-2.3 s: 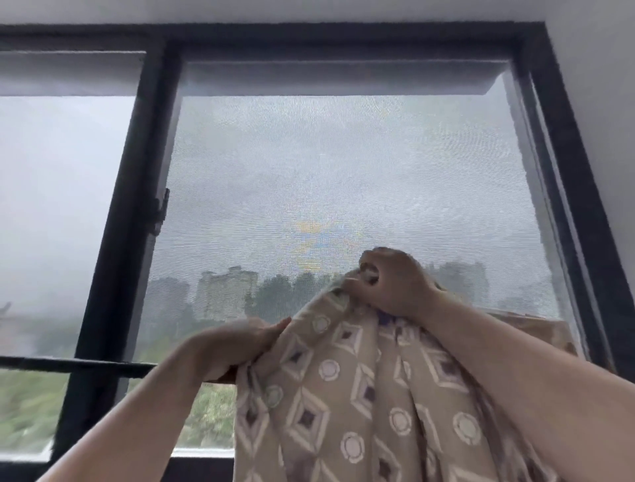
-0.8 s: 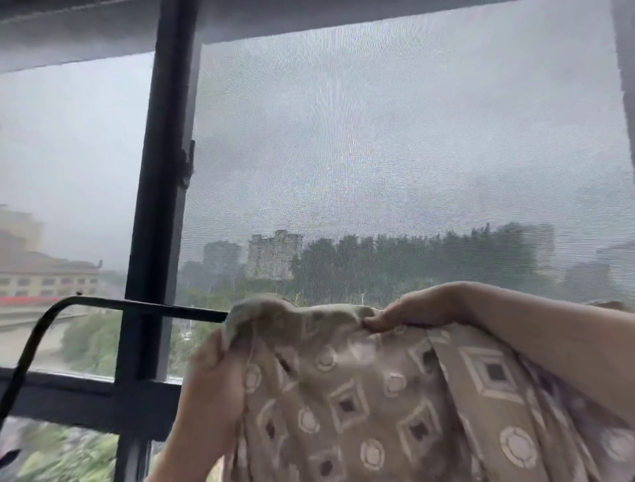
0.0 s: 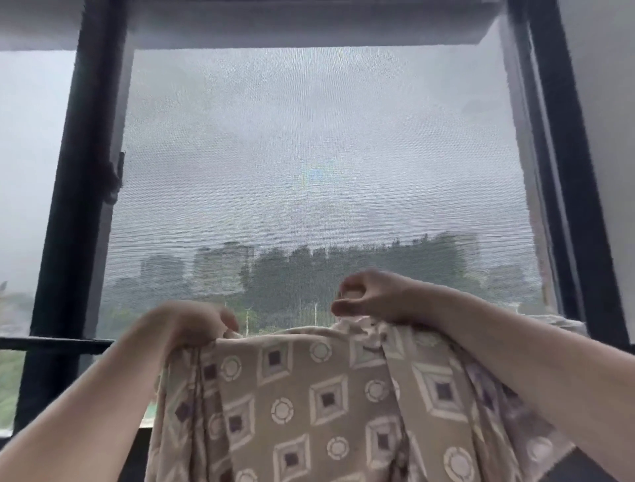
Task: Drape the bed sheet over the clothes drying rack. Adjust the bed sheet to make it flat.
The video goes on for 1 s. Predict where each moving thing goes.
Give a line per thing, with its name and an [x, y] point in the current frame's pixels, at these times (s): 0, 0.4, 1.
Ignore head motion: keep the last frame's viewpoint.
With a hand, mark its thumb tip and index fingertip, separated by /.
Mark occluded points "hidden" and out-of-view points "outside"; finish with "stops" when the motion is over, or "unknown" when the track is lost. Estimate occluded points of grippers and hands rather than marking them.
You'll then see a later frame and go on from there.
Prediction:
beige patterned bed sheet: [342, 403] [368, 395] [392, 416]
right hand: [325, 311]/[345, 314] [455, 242]/[466, 243] [476, 354]/[475, 369]

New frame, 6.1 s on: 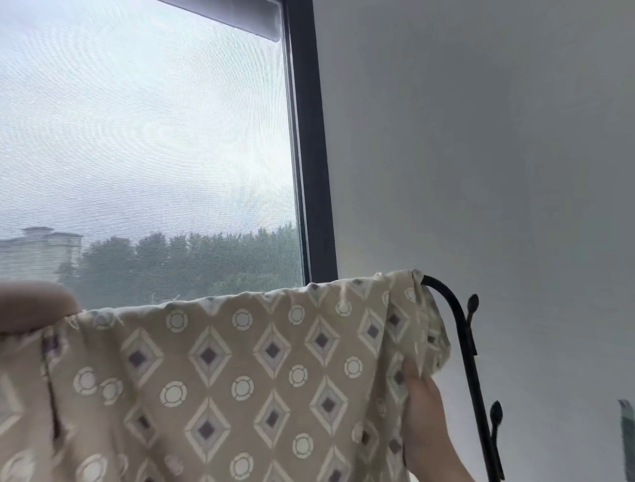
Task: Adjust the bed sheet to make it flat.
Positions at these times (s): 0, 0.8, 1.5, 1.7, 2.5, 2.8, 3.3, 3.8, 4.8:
beige patterned bed sheet: [208, 388] [184, 386] [192, 393] [194, 391] [110, 412] [63, 421] outside outside outside
right hand: [407, 353]/[392, 351] [327, 255]/[332, 260] [145, 312]/[193, 324] [142, 308]/[200, 329] outside/[59, 341] outside/[78, 352] [7, 320]/[43, 355] outside outside

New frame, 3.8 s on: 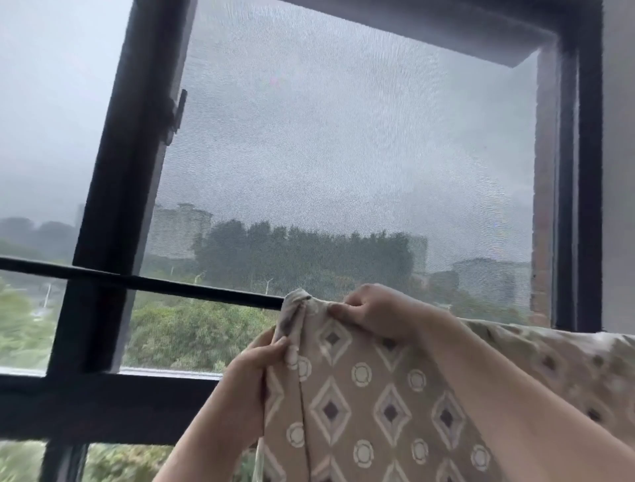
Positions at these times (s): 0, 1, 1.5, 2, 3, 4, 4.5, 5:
beige patterned bed sheet: [446, 403] [425, 418] [426, 418] [422, 419] [435, 415] [430, 430] [452, 461] [496, 467]
left hand: [297, 349]/[313, 333] [257, 307]/[259, 333] [248, 293]/[296, 311] [231, 313]/[236, 334] [243, 293]/[243, 305] [261, 274]/[248, 293] [259, 394]/[239, 413] [204, 372]/[205, 427]
right hand: [324, 306]/[352, 330] [340, 296]/[366, 336] [337, 298]/[366, 336] [339, 298]/[360, 337] [356, 259]/[372, 296] [329, 313]/[349, 341] [324, 303]/[334, 327] [343, 303]/[356, 340]

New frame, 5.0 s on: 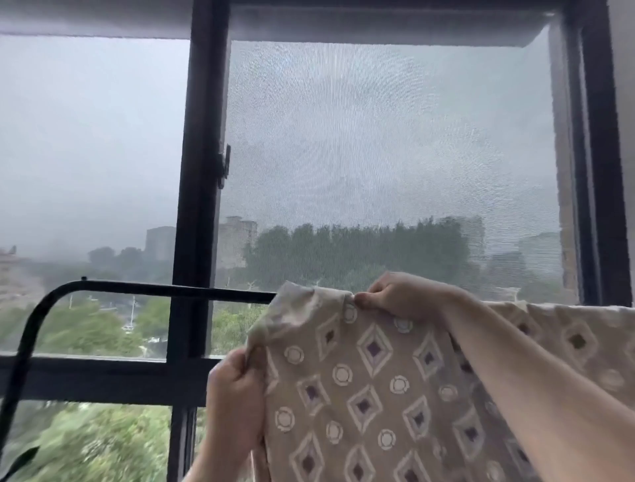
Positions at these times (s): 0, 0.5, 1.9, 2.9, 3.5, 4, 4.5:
beige patterned bed sheet: [456, 393] [434, 388] [395, 382] [346, 379] [324, 379] [322, 389] [331, 380]
left hand: [266, 341]/[270, 371] [233, 261]/[236, 276] [224, 279]/[231, 289] [219, 337]/[218, 317] [172, 297]/[176, 323] [146, 360]/[166, 369] [176, 246]/[172, 255]
right hand: [351, 293]/[364, 319] [349, 269]/[361, 303] [316, 284]/[332, 295] [272, 299]/[310, 310] [277, 293]/[306, 314] [282, 303]/[299, 298] [289, 306]/[299, 310]

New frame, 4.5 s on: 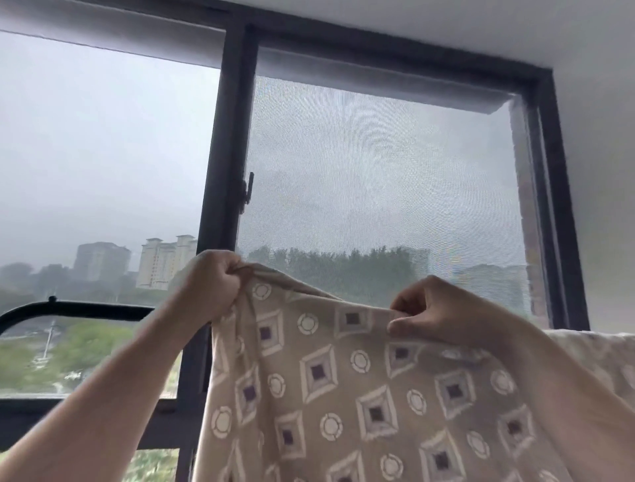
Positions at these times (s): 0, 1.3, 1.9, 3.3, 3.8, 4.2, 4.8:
beige patterned bed sheet: [437, 403] [412, 410] [377, 399] [355, 415] [364, 417] [365, 409] [372, 389]
left hand: [245, 272]/[244, 281] [246, 306]/[241, 313] [181, 325]/[177, 324] [168, 426]/[181, 413] [195, 291]/[196, 312] [217, 274]/[229, 275] [240, 306]/[233, 299]
right hand: [383, 333]/[397, 337] [352, 325]/[365, 333] [331, 333]/[370, 340] [333, 327]/[348, 349] [338, 326]/[355, 328] [353, 333]/[378, 340] [371, 298]/[383, 303]

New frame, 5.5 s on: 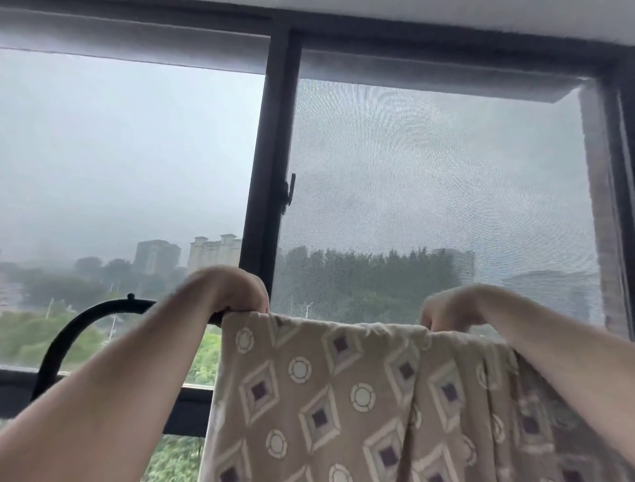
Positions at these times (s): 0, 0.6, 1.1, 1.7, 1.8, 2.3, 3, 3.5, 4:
beige patterned bed sheet: [432, 407] [428, 425] [415, 423] [391, 417] [381, 416] [375, 418] [394, 420] [411, 427] [474, 454]
left hand: [249, 326]/[258, 335] [237, 293]/[233, 305] [233, 326]/[240, 332] [203, 277]/[201, 273] [213, 277]/[211, 269] [184, 291]/[191, 290] [221, 291]/[203, 313] [247, 295]/[215, 324] [428, 326]/[383, 340]
right hand: [428, 347]/[436, 350] [362, 336]/[375, 355] [359, 333]/[375, 353] [351, 328]/[369, 355] [359, 328]/[376, 355] [366, 321]/[386, 331] [380, 323]/[399, 337] [427, 341]/[454, 360] [490, 334]/[526, 364]

